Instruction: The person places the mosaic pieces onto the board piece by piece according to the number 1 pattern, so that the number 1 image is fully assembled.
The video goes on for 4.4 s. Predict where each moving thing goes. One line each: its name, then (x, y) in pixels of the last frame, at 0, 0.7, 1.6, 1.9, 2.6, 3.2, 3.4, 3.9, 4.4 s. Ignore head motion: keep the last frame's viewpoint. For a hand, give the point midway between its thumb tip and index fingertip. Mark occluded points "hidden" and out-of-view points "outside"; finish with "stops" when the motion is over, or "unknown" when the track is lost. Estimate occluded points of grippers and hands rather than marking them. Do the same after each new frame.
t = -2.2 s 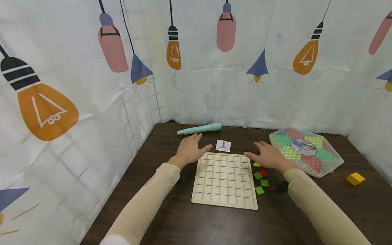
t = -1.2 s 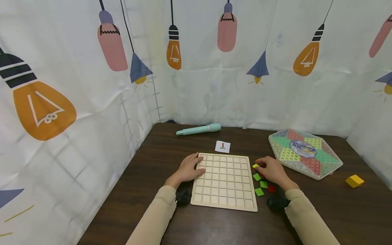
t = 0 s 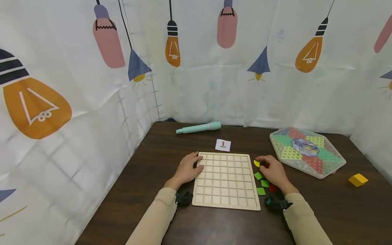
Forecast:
yellow triangular mosaic piece: (257, 163) (254, 164) (246, 161) (240, 160) (223, 158) (218, 161) stops
right hand: (254, 164) (251, 166) (243, 164) (237, 163) (219, 160) (214, 162) (214, 163) (213, 164) (217, 161)

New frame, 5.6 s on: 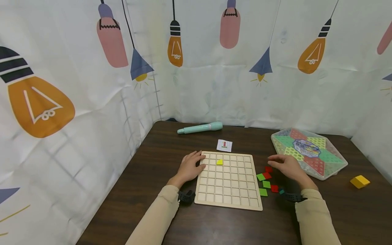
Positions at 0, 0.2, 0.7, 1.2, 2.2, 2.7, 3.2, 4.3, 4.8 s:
red square mosaic piece: (268, 169) (268, 169) (268, 169) (268, 168) (265, 163) (253, 157) (242, 161) (228, 162) (227, 162)
right hand: (265, 161) (265, 165) (268, 170) (265, 170) (262, 165) (249, 161) (237, 164) (223, 164) (223, 164)

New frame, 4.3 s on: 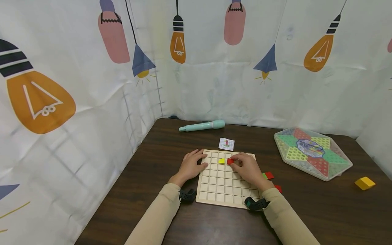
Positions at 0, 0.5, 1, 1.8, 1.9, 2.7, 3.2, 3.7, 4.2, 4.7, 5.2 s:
right hand: (225, 163) (225, 163) (224, 163) (224, 163) (224, 163) (239, 156) (252, 162) (265, 164) (267, 170) (266, 174) (265, 174)

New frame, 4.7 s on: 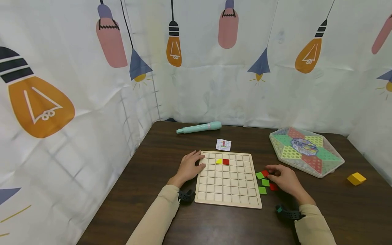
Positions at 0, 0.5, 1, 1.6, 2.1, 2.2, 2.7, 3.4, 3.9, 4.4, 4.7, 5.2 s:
red square mosaic piece: (265, 173) (265, 171) (267, 170) (255, 167) (238, 168) (235, 169) (232, 168) (229, 166) stops
right hand: (262, 173) (261, 173) (263, 172) (250, 170) (233, 169) (230, 169) (227, 170) (223, 169) stops

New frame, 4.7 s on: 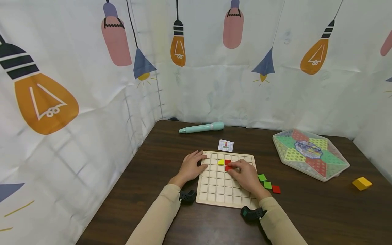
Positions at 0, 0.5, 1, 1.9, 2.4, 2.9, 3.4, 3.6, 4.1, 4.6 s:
red square mosaic piece: (276, 189) (276, 189) (276, 189) (276, 189) (276, 189) (276, 189) (276, 188) (276, 187) (277, 182) (270, 175)
right hand: (223, 170) (224, 168) (229, 164) (256, 171) (273, 172) (277, 178) (272, 189) (272, 189) (273, 185) (267, 177)

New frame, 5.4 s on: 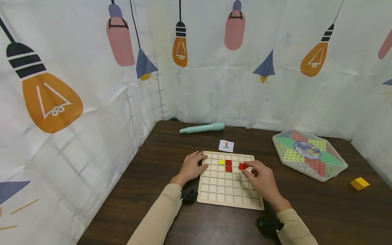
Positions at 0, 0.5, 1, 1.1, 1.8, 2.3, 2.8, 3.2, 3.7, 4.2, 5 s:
red square mosaic piece: (243, 166) (232, 171) (231, 173) stops
right hand: (237, 169) (227, 173) (225, 175) (225, 175) (224, 177) (224, 177) (224, 177) (225, 176) (235, 170) (254, 165) (260, 177)

